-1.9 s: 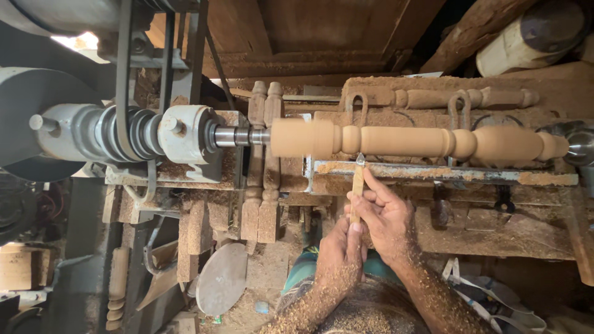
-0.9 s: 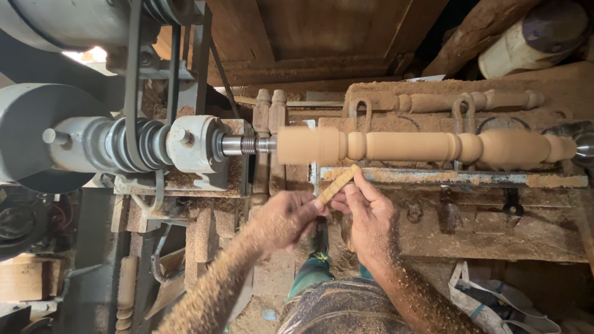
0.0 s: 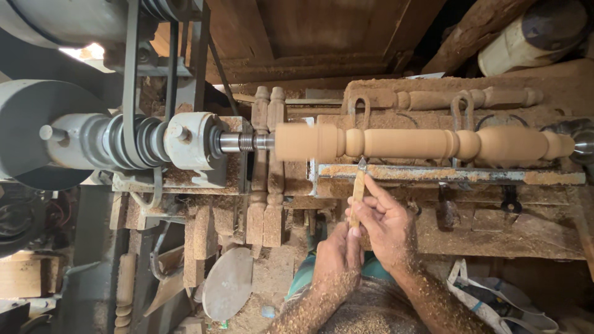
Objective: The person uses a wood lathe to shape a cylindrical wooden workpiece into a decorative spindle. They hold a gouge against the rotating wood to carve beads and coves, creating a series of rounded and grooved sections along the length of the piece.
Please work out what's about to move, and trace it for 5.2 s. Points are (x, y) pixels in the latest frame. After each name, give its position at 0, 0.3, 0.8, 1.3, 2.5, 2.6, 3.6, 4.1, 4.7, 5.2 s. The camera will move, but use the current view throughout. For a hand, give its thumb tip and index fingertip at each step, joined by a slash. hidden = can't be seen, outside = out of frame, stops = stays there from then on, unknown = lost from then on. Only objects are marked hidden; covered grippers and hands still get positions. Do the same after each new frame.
narrow flat turning chisel: (357, 195) (355, 193) (334, 186) (344, 200) (370, 200) (376, 199) (362, 206) (359, 199) (334, 193) (320, 178)
left hand: (357, 226)/(361, 236) (352, 221)/(359, 229) (322, 203)/(321, 218) (351, 240)/(357, 251) (356, 179)/(367, 194) (361, 178)/(371, 195) (363, 245)/(367, 261) (360, 238)/(367, 253) (321, 218)/(315, 241) (300, 188)/(300, 212)
right hand: (358, 206)/(365, 178) (355, 200)/(363, 172) (343, 190)/(349, 167) (347, 221)/(339, 221) (375, 218)/(372, 192) (388, 217)/(383, 192) (362, 212)/(374, 184) (360, 200)/(366, 175) (340, 195)/(353, 170) (331, 191)/(348, 166)

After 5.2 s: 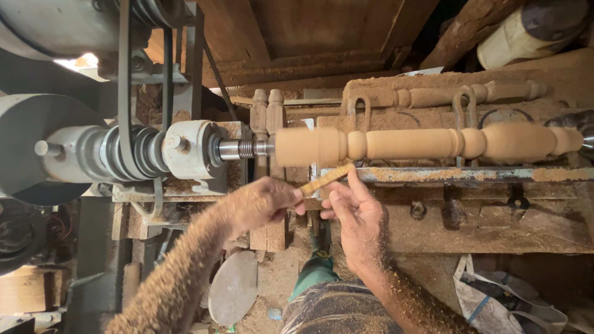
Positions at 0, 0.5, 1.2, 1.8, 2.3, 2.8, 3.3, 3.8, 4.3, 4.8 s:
narrow flat turning chisel: (323, 181) (354, 208) (348, 201) (363, 211) (358, 207) (370, 206) (393, 193) (382, 207) (389, 205) (383, 203)
left hand: (303, 192)/(304, 217) (356, 249)/(358, 263) (344, 237)/(348, 254) (348, 268)/(354, 267) (351, 185)/(360, 196) (358, 181)/(369, 200) (371, 181)/(388, 198) (369, 187)/(379, 200) (377, 183)/(388, 198) (371, 180)/(381, 199)
right hand: (334, 194)/(351, 168) (354, 217)/(365, 184) (349, 206)/(359, 177) (347, 236)/(346, 225) (357, 216)/(359, 188) (371, 217)/(371, 191) (400, 200)/(390, 181) (394, 235)/(389, 201) (400, 232)/(397, 204) (393, 231)/(390, 204)

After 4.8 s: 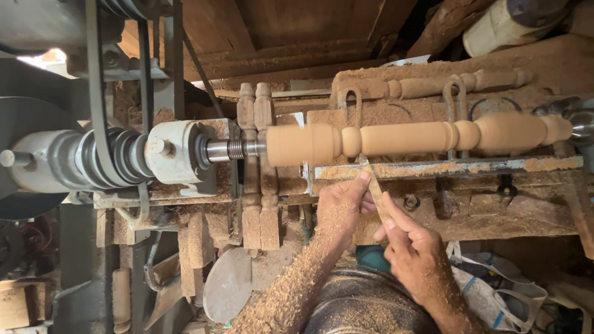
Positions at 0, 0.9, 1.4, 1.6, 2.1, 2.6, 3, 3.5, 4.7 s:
narrow flat turning chisel: (377, 197) (405, 183) (385, 199) (378, 199) (374, 197) (378, 199) (397, 194) (408, 183) (372, 200)
left hand: (364, 174)/(374, 192) (379, 168)/(394, 183) (368, 177)/(379, 192) (363, 177)/(373, 195) (362, 175)/(371, 193) (364, 172)/(372, 191) (372, 169)/(387, 186) (380, 168)/(395, 183) (362, 172)/(370, 189)
right hand: (388, 224)/(384, 197) (432, 199)/(413, 182) (402, 232)/(393, 200) (387, 231)/(383, 204) (383, 229)/(380, 201) (387, 231)/(386, 203) (416, 219)/(410, 195) (435, 198)/(420, 182) (377, 228)/(380, 199)

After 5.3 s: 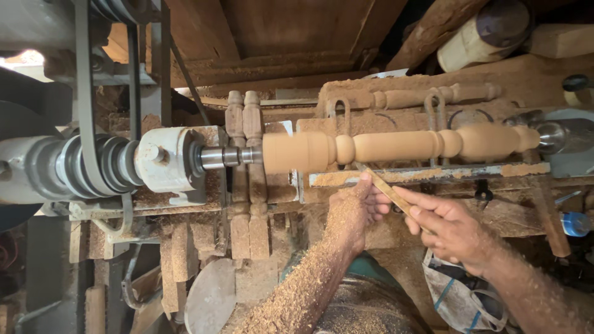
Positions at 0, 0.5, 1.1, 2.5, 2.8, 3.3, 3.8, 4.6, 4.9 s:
narrow flat turning chisel: (393, 194) (360, 203) (350, 203) (367, 204) (369, 207) (368, 204) (376, 201) (397, 193) (417, 201)
left hand: (367, 175)/(382, 190) (360, 244)/(359, 236) (360, 241)/(367, 250) (355, 182)/(364, 197) (357, 185)/(367, 200) (356, 185)/(367, 204) (359, 182)/(371, 200) (377, 181)/(388, 196) (414, 194)/(418, 199)
right hand: (418, 214)/(401, 191) (360, 222)/(357, 215) (352, 199)/(351, 178) (370, 218)/(367, 191) (371, 221)/(370, 193) (371, 219)/(369, 193) (384, 219)/(378, 194) (408, 199)/(394, 182) (423, 216)/(416, 187)

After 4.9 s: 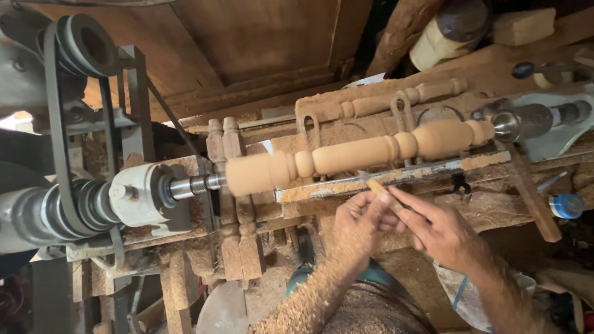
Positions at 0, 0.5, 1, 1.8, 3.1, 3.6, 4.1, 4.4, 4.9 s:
narrow flat turning chisel: (392, 201) (413, 251) (352, 209) (359, 210) (379, 208) (369, 209) (376, 211) (384, 205) (381, 208)
left hand: (385, 195)/(392, 199) (403, 248)/(384, 214) (339, 191)/(348, 197) (347, 192)/(356, 202) (366, 190)/(376, 203) (356, 191)/(366, 205) (364, 194)/(371, 208) (375, 187)/(382, 200) (369, 190)/(376, 199)
right hand: (400, 215)/(392, 187) (422, 248)/(409, 229) (359, 229)/(354, 204) (365, 233)/(362, 208) (384, 233)/(381, 209) (376, 234)/(373, 209) (379, 235)/(379, 203) (386, 228)/(385, 204) (384, 227)/(381, 203)

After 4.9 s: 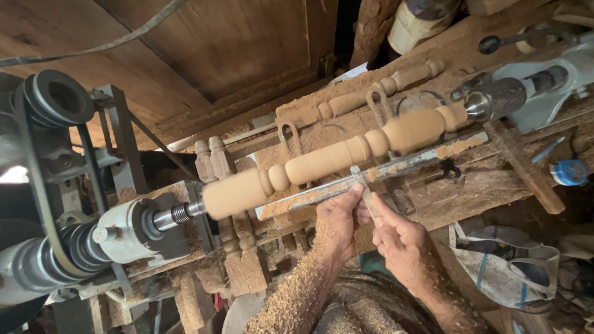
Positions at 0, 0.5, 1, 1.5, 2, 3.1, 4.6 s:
narrow flat turning chisel: (370, 203) (361, 204) (352, 224) (365, 197) (368, 201) hidden hidden
wide gouge with dark handle: (396, 190) (396, 190) (396, 190) (388, 185) (432, 227) (391, 231) (379, 238)
left hand: (357, 187)/(365, 194) (347, 188)/(357, 196) (338, 214)/(346, 229) (324, 255)/(331, 264) (351, 230)/(356, 231) (355, 183)/(385, 185) (342, 189)/(370, 190)
right hand: (376, 222)/(370, 198) (369, 224)/(364, 198) (364, 246)/(359, 225) (364, 180)/(377, 182) (450, 262)/(455, 229) (406, 286)/(408, 245) (388, 295)/(396, 251)

